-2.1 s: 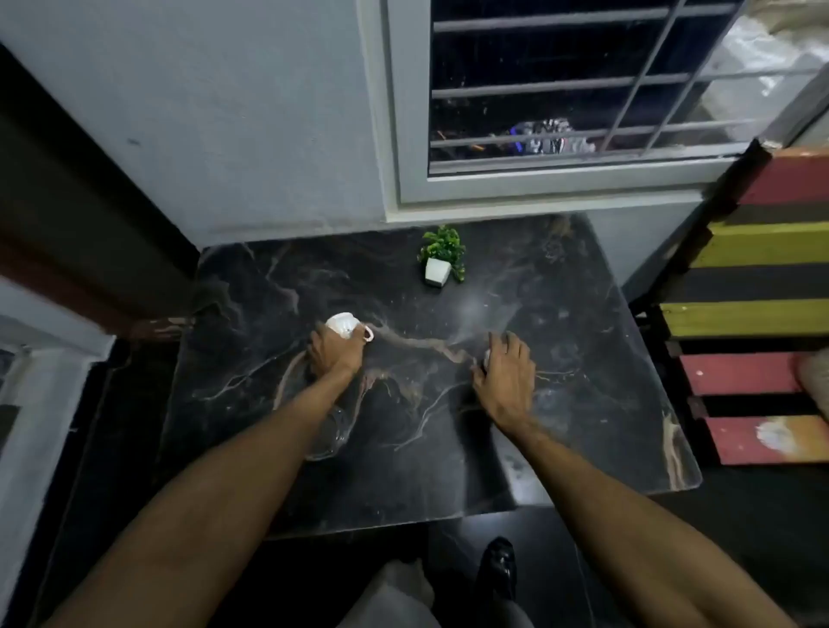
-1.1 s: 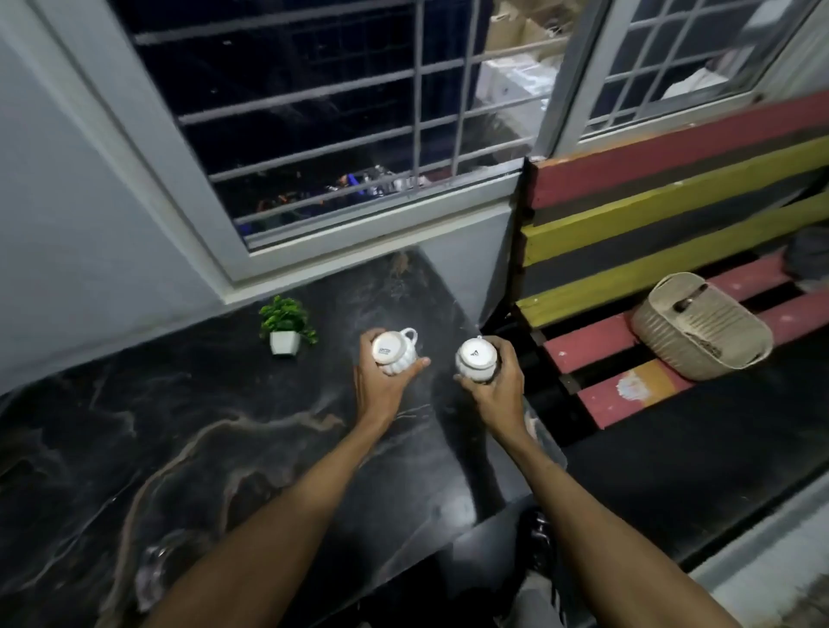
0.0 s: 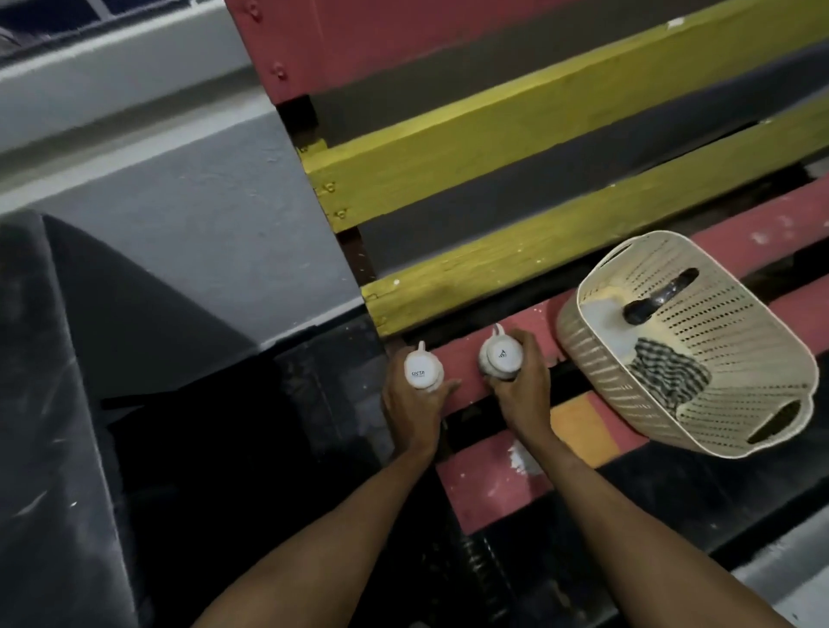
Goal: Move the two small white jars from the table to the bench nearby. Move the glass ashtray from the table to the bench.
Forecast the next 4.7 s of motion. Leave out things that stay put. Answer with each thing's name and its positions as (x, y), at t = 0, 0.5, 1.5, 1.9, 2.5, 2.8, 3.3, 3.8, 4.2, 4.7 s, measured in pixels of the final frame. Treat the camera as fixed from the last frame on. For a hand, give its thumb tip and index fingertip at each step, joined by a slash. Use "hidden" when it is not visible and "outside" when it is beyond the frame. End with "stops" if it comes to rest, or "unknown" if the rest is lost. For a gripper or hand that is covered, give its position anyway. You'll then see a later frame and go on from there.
clear glass ashtray: outside outside outside outside outside outside outside outside (272, 597) (533, 456)
left hand: (463, 379)/(421, 360) (455, 386)/(409, 358) (438, 418)/(385, 372) (209, 507)/(167, 435) outside outside outside outside (207, 587)/(233, 550) (510, 448)/(514, 446)
right hand: (487, 375)/(504, 339) (491, 374)/(506, 336) (486, 397)/(518, 337) (274, 486)/(284, 416) outside outside outside outside (335, 601)/(335, 543) (562, 461)/(561, 439)

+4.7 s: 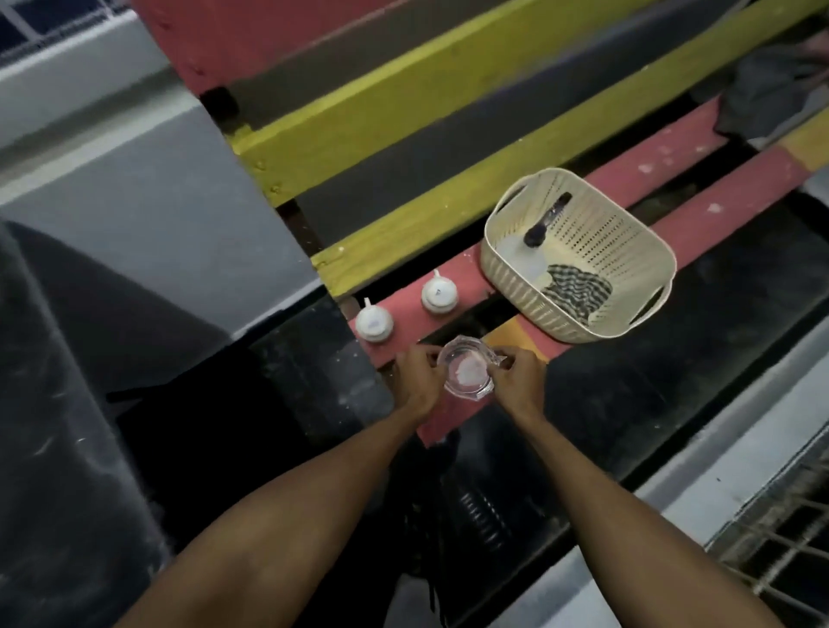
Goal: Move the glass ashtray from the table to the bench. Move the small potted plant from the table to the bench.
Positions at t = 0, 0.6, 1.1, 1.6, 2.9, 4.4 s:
clear glass ashtray: (468, 368) (484, 363) stops
small green plant in white pot: outside outside outside outside (86, 454) (438, 408)
left hand: (447, 364)/(451, 363) (467, 360)/(461, 349) (193, 401)/(197, 374) outside (91, 518)/(63, 462) (374, 467)/(389, 427)
right hand: (491, 367)/(490, 352) (503, 360)/(507, 347) (245, 399)/(248, 370) outside (117, 526)/(103, 479) (468, 464)/(461, 421)

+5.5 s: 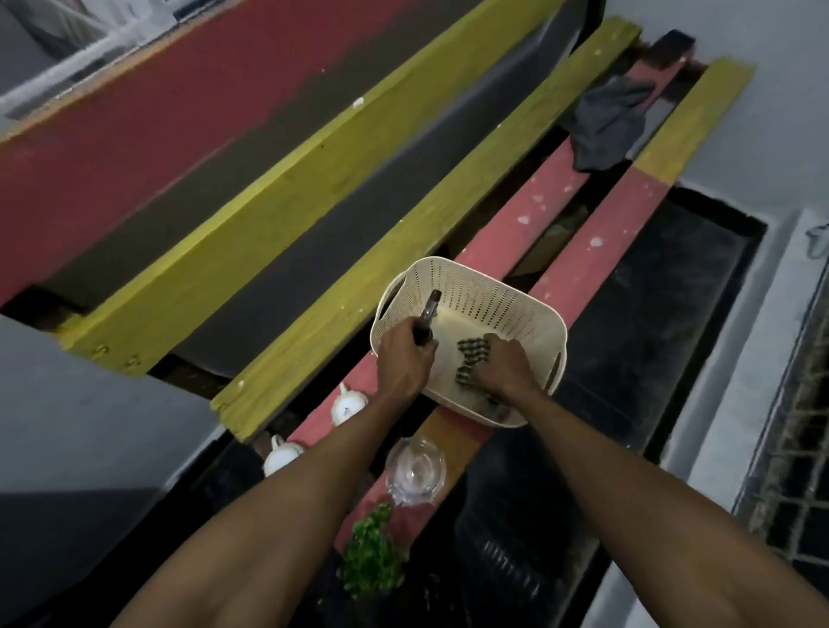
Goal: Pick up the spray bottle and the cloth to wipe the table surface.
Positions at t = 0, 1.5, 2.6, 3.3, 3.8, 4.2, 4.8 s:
white spray bottle with black nozzle: (424, 329) hidden outside outside hidden hidden hidden
checkered cloth: (477, 361) outside outside outside outside outside outside
right hand: (468, 374)/(478, 346) outside outside outside outside outside unknown

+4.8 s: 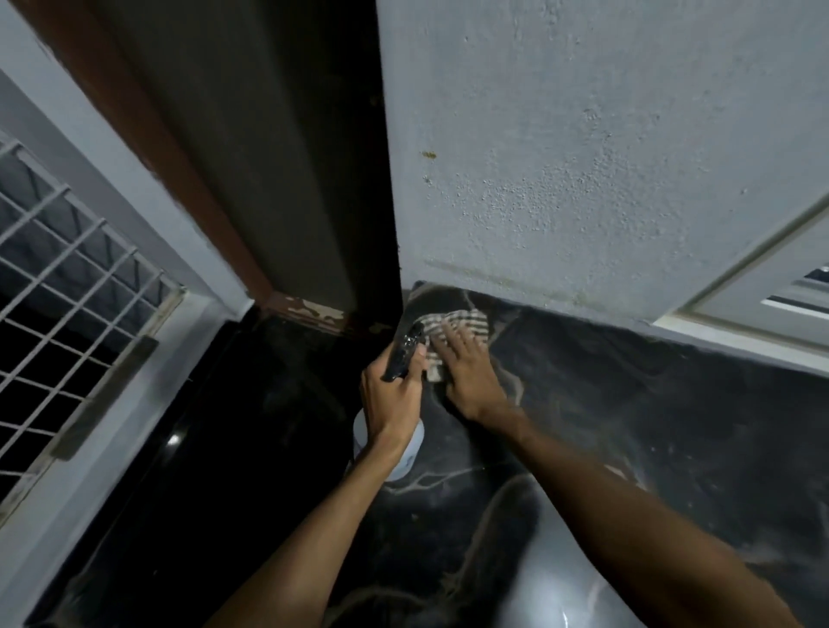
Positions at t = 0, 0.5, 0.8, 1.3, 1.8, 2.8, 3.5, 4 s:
white spray bottle with black nozzle: (394, 412) (602, 493) (815, 561) outside outside (707, 467) (450, 393) (376, 402)
checkered cloth: (453, 338) (734, 423) outside outside outside (815, 390) (565, 329) (428, 309)
left hand: (418, 348)/(426, 362) (650, 427)/(636, 450) outside outside outside (742, 402)/(739, 432) (487, 333)/(478, 360) (410, 339)/(405, 357)
right hand: (447, 375)/(438, 328) (721, 464)/(705, 413) outside outside outside (784, 409)/(787, 373) (540, 348)/(545, 312) (421, 340)/(411, 308)

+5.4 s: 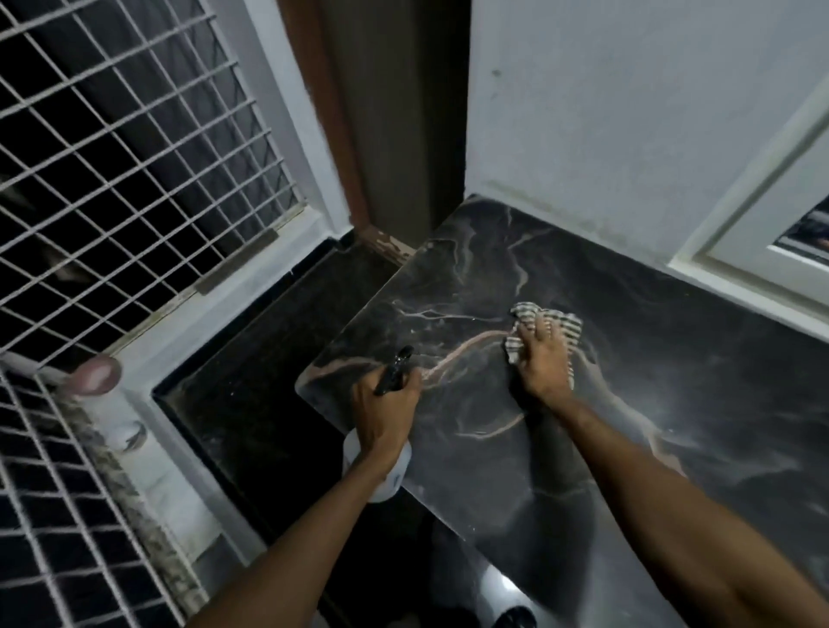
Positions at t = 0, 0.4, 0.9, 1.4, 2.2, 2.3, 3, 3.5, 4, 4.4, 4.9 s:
white spray bottle with black nozzle: (382, 431) (316, 409) (277, 447) (379, 554) outside outside (362, 531) (500, 624) outside outside outside
checkered cloth: (543, 335) (392, 333) (345, 348) (528, 448) (709, 553) (630, 522) (510, 498) outside outside outside (699, 546)
left hand: (416, 367)/(412, 392) (343, 350)/(345, 368) (303, 385)/(300, 405) (410, 472)/(409, 493) (558, 577)/(544, 612) (522, 561)/(508, 589) (405, 474)/(398, 496) (565, 582)/(547, 611) outside outside (660, 556)/(662, 602)
right hand: (521, 355)/(521, 325) (393, 363)/(373, 330) (332, 374)/(325, 345) (522, 488)/(504, 442) (682, 587)/(680, 528) (600, 570)/(599, 503) (502, 565)/(497, 485) outside/(647, 601) outside outside (672, 589)/(670, 523)

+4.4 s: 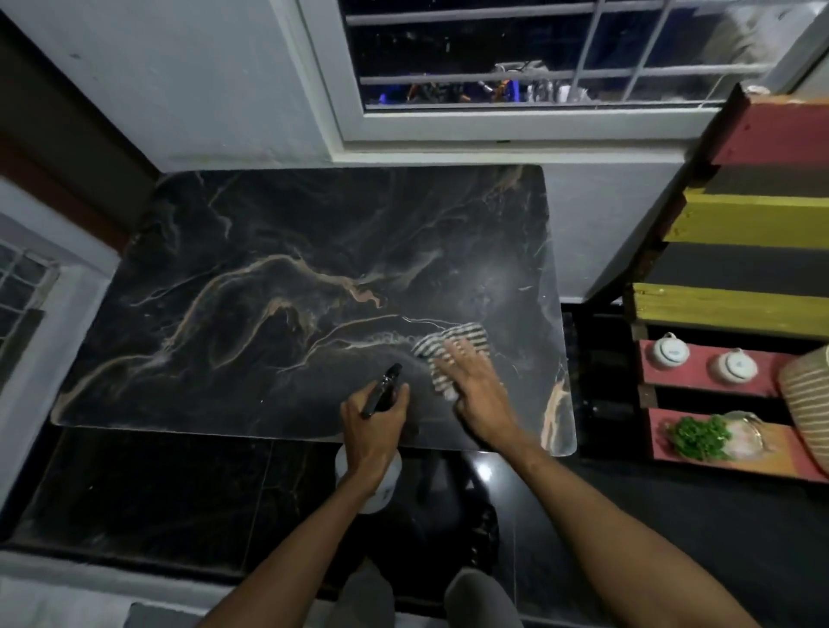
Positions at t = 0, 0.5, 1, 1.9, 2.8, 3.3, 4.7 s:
white spray bottle with black nozzle: (373, 445) (295, 412) (142, 377) (25, 351) (51, 323) (50, 332) (165, 457)
checkered cloth: (452, 354) (378, 334) (292, 279) (195, 249) (161, 217) (161, 274) (291, 399)
left hand: (405, 384)/(400, 410) (321, 351)/(315, 374) (170, 320)/(158, 343) (54, 295)/(32, 316) (74, 275)/(62, 276) (76, 282)/(62, 283) (199, 396)/(185, 422)
right hand: (463, 388)/(441, 349) (376, 371)/(354, 331) (277, 312)/(279, 282) (185, 279)/(181, 252) (159, 236)/(147, 214) (177, 306)/(144, 284) (300, 444)/(273, 402)

